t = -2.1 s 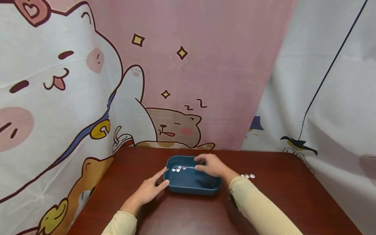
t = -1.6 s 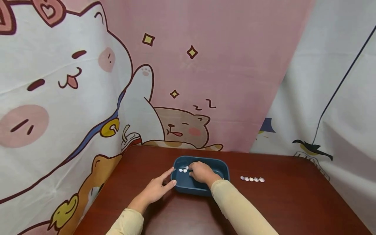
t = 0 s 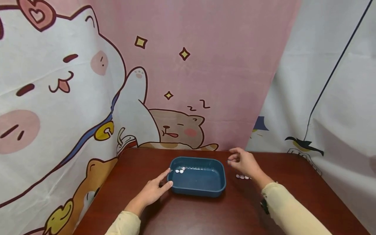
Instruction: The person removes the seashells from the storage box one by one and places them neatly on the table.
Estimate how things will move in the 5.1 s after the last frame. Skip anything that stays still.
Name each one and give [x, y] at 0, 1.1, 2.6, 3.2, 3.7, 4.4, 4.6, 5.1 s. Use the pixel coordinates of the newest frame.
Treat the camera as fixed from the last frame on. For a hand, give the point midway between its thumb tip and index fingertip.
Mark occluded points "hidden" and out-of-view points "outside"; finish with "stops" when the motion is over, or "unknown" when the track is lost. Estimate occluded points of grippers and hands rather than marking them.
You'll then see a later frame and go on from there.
right hand: [234, 159] [271, 175] [266, 175] [267, 176] [257, 165] [184, 171] stops

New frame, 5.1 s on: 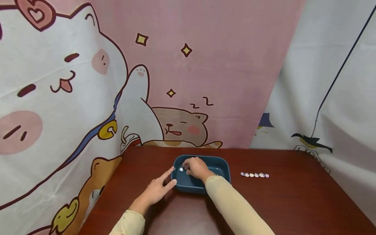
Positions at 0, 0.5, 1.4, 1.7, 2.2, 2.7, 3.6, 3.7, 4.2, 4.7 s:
small white seashell: hidden [188, 172] [216, 160] [269, 167] [273, 175] stops
right hand: [188, 170] [190, 171] [220, 159] [272, 164] [277, 173] [276, 172] [277, 174] [277, 174] [275, 170] [211, 157]

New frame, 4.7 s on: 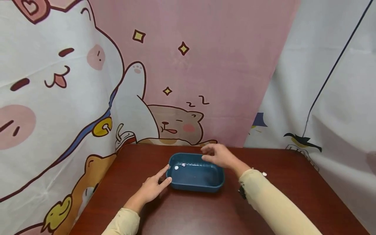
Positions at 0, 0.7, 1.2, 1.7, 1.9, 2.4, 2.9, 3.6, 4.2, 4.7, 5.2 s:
small white seashell: [176, 168] hidden hidden hidden hidden [184, 166] [244, 155] [258, 165] [270, 173] stops
right hand: [206, 156] [179, 169] [180, 170] [180, 170] [180, 171] [186, 163] [248, 151] [280, 171] [276, 172] stops

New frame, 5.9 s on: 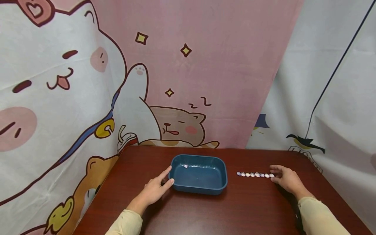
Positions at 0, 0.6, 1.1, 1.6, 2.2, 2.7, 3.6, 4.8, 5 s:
small pale lilac seashell: [186, 166] [186, 166] [186, 166] [186, 166] hidden hidden [183, 173] [273, 161] [279, 170]
right hand: [276, 174] [255, 149] [194, 164] [190, 169] [189, 174] [186, 171] [185, 171] [277, 160] [285, 169]

